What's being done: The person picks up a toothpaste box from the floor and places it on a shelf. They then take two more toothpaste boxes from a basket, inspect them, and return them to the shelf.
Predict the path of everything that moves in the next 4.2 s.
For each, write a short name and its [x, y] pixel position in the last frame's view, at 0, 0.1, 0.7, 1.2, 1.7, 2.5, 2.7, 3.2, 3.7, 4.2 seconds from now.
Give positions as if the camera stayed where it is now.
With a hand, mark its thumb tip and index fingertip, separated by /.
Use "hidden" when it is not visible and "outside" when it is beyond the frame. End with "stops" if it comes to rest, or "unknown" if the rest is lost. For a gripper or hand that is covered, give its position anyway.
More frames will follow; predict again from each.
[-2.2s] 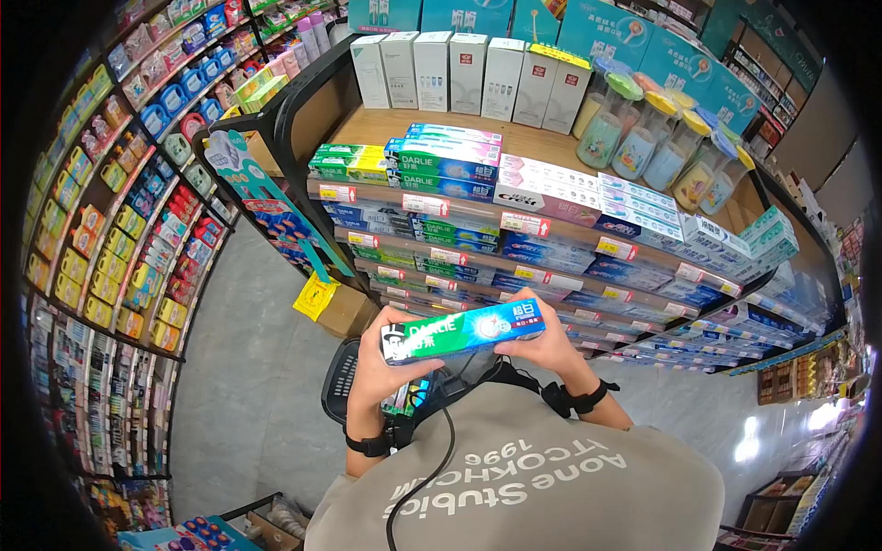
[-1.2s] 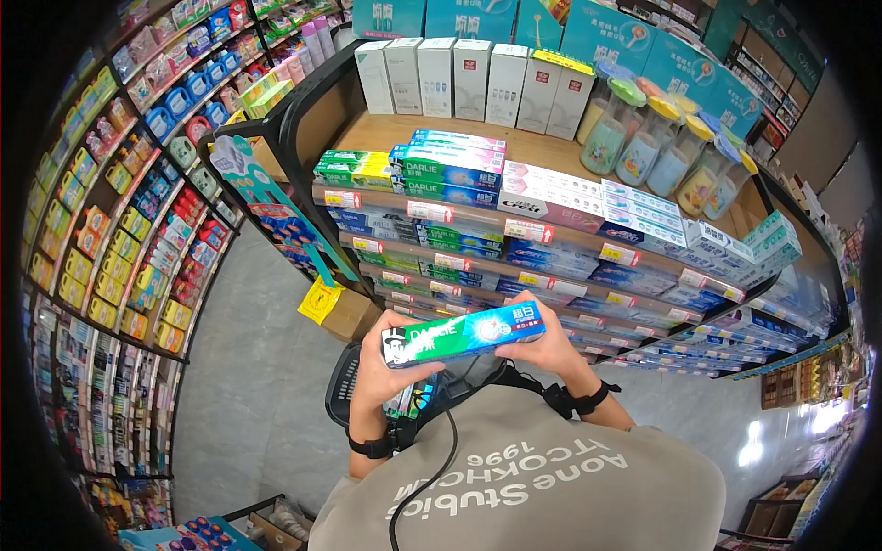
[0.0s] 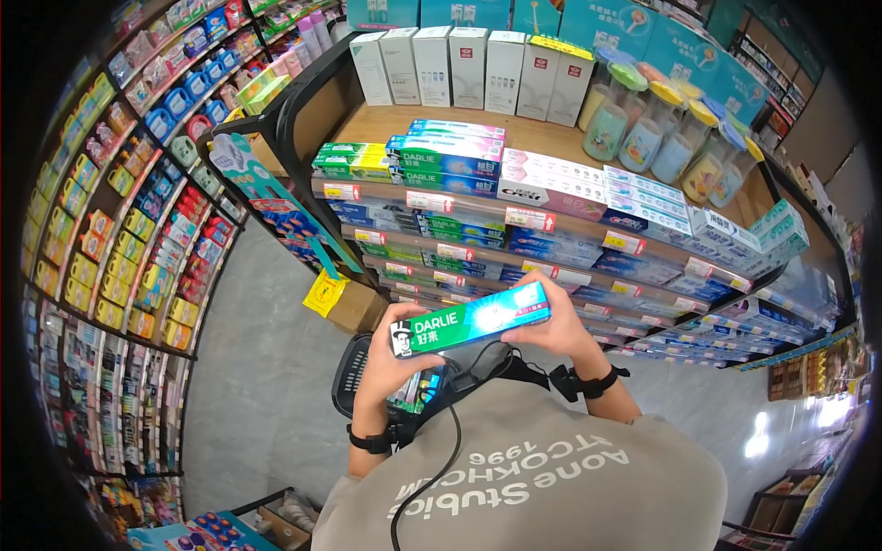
green and blue Darlie toothpaste box: [470, 320] [472, 318] [456, 321] [462, 308] [459, 284] [456, 283] [460, 281] [462, 277] [450, 276] [461, 235]
left hand: [445, 360]/[423, 314] [437, 358]/[418, 310] [421, 345]/[415, 307] [422, 191]/[419, 150] [465, 166]/[471, 131] [467, 161]/[464, 133] [468, 160]/[466, 133] [472, 158]/[465, 132] [473, 160]/[466, 132] [475, 146]/[462, 136]
right hand: [501, 340]/[515, 297] [502, 339]/[517, 295] [498, 338]/[487, 298] [501, 309]/[498, 289] [499, 272]/[491, 256] [494, 267]/[484, 253] [496, 266]/[486, 252] [498, 261]/[489, 250] [490, 261]/[482, 247] [505, 241]/[506, 211]

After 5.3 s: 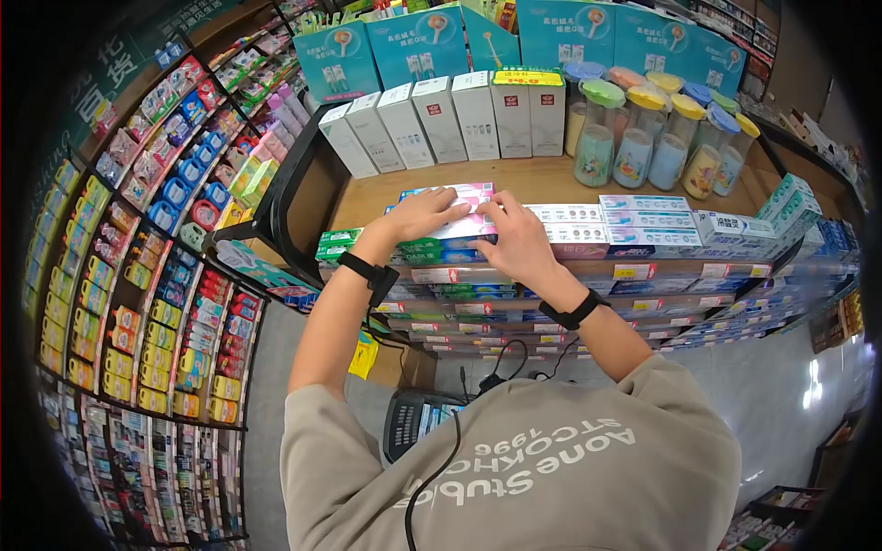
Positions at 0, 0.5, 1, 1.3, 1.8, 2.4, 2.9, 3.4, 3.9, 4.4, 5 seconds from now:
left hand: [467, 210]/[448, 209] [466, 213]/[450, 208] [467, 213]/[453, 206] [467, 214]/[455, 203] [465, 214]/[453, 199] [471, 225]/[466, 190] [488, 247]/[500, 203] [490, 244]/[503, 199] [489, 249]/[505, 200] [483, 253]/[503, 201] [483, 256]/[507, 200]
right hand: [477, 243]/[486, 216] [472, 243]/[484, 213] [485, 247]/[490, 201] [511, 254]/[511, 212] stops

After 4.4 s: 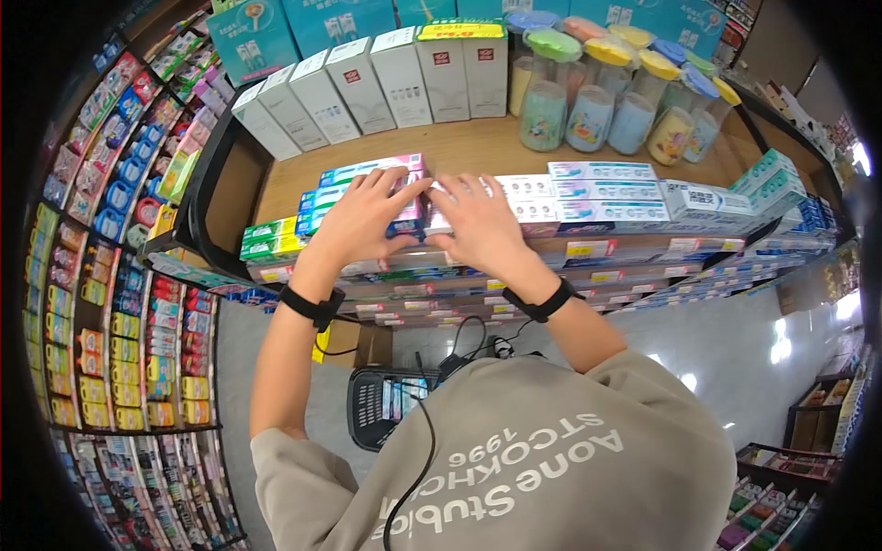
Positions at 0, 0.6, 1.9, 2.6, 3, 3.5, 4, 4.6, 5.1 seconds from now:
green and blue Darlie toothpaste box: hidden hidden hidden hidden [412, 407] [412, 407] [422, 405] [420, 414] [387, 414]
left hand: [409, 240]/[428, 179] [409, 245]/[431, 179] [334, 252]/[293, 164] [368, 472]/[368, 467] [398, 476]/[397, 473] [418, 448]/[408, 457] [416, 450]/[410, 457] [415, 449]/[410, 456] [399, 459]/[398, 459]
right hand: [437, 239]/[436, 191] [436, 240]/[433, 192] [433, 240]/[432, 190] [345, 322]/[326, 299] [391, 413]/[384, 406] [425, 417]/[426, 414] [433, 401]/[430, 400] [436, 412]/[430, 408] [392, 415]/[387, 411]

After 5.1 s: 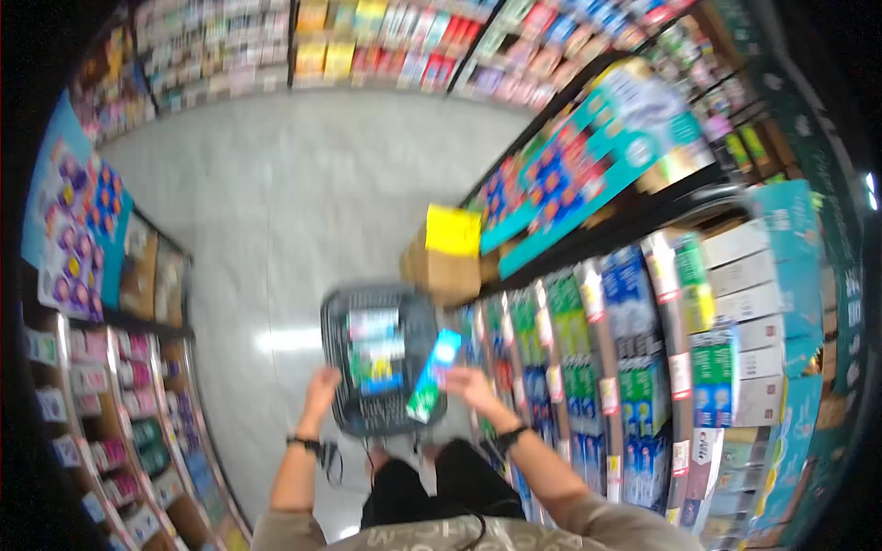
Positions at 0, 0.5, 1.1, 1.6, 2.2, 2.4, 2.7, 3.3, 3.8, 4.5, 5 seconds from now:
green and blue Darlie toothpaste box: [434, 375] [539, 460] outside outside outside outside outside outside outside outside outside
left hand: [339, 375]/[332, 368] [511, 498]/[520, 474] outside outside outside outside outside outside/[604, 546] outside outside/[515, 535] outside/[529, 542]
right hand: [441, 386]/[438, 374] [540, 482]/[540, 477] outside outside outside outside outside outside outside outside outside

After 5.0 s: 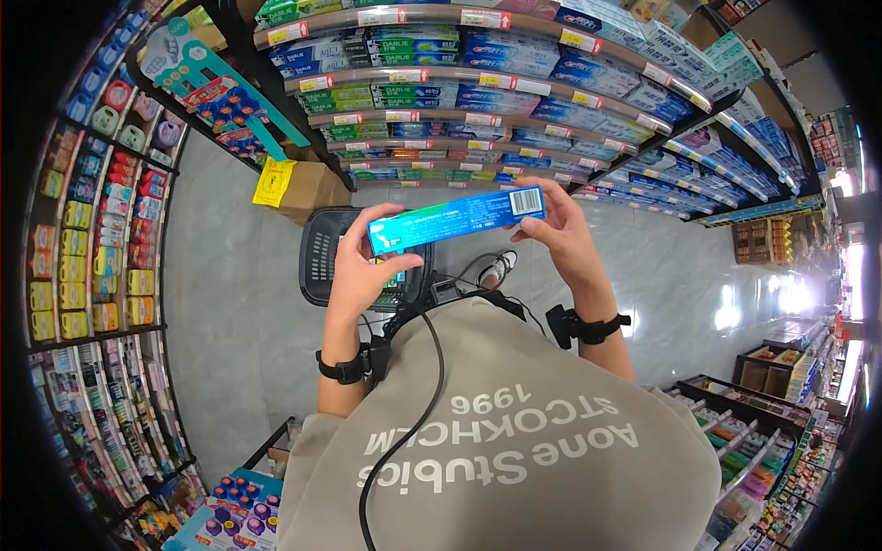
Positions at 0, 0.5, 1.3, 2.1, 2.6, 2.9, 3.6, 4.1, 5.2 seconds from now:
green and blue Darlie toothpaste box: [456, 220] [463, 212] [438, 220] [439, 223] [426, 212] [404, 201] [404, 160] [439, 121] [464, 147]
left hand: [418, 254]/[401, 212] [417, 244]/[408, 221] [394, 251]/[379, 208] [397, 256]/[381, 211] [381, 247]/[367, 214] [363, 238]/[353, 215] [366, 198]/[351, 177] [394, 155]/[384, 151] [429, 196]/[424, 199]
right hand: [519, 224]/[517, 183] [528, 215]/[521, 185] [509, 221]/[501, 186] [507, 226]/[499, 197] [491, 213]/[482, 189] [460, 199]/[450, 179] [466, 143]/[454, 145] [507, 107]/[482, 77] [512, 118]/[486, 106]

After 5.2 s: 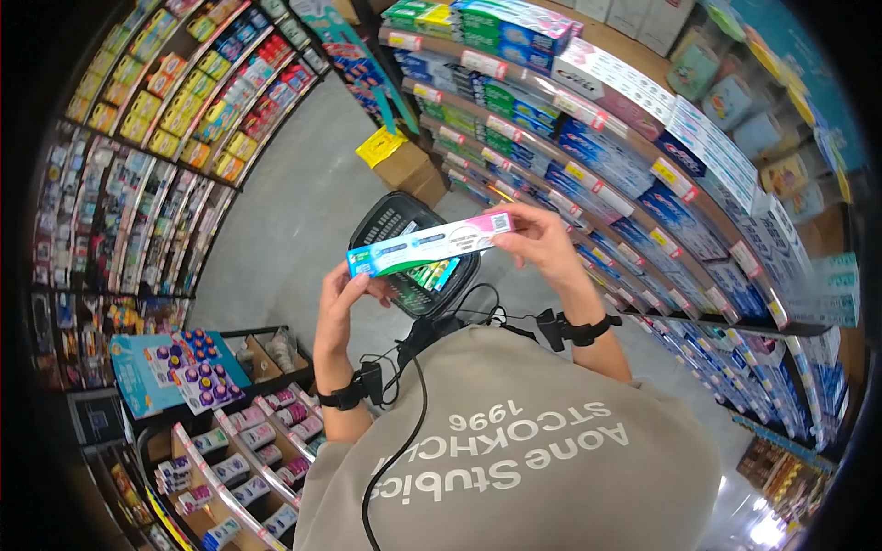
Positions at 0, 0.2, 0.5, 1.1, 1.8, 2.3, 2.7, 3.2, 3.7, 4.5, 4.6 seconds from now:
green and blue Darlie toothpaste box: [431, 245] [431, 252] [431, 259] [431, 264] [457, 277] [474, 275] [463, 264] [479, 268] [493, 282] [493, 273] [492, 271]
left hand: [365, 273]/[383, 267] [369, 279]/[387, 274] [380, 291]/[389, 287] [387, 297]/[383, 283] [391, 271]/[390, 317] [416, 285]/[404, 309] [401, 282]/[389, 259] [428, 312]/[418, 253] [498, 313]/[487, 260] [493, 308]/[487, 252] [492, 307]/[486, 251]
right hand: [495, 240]/[488, 214] [494, 248]/[486, 220] [489, 249]/[485, 218] [487, 256]/[484, 221] [507, 258]/[510, 266] [531, 262]/[530, 273] [526, 253]/[523, 268] [545, 237]/[533, 257] [476, 268]/[457, 274] [502, 243]/[482, 251] [507, 241]/[487, 249]

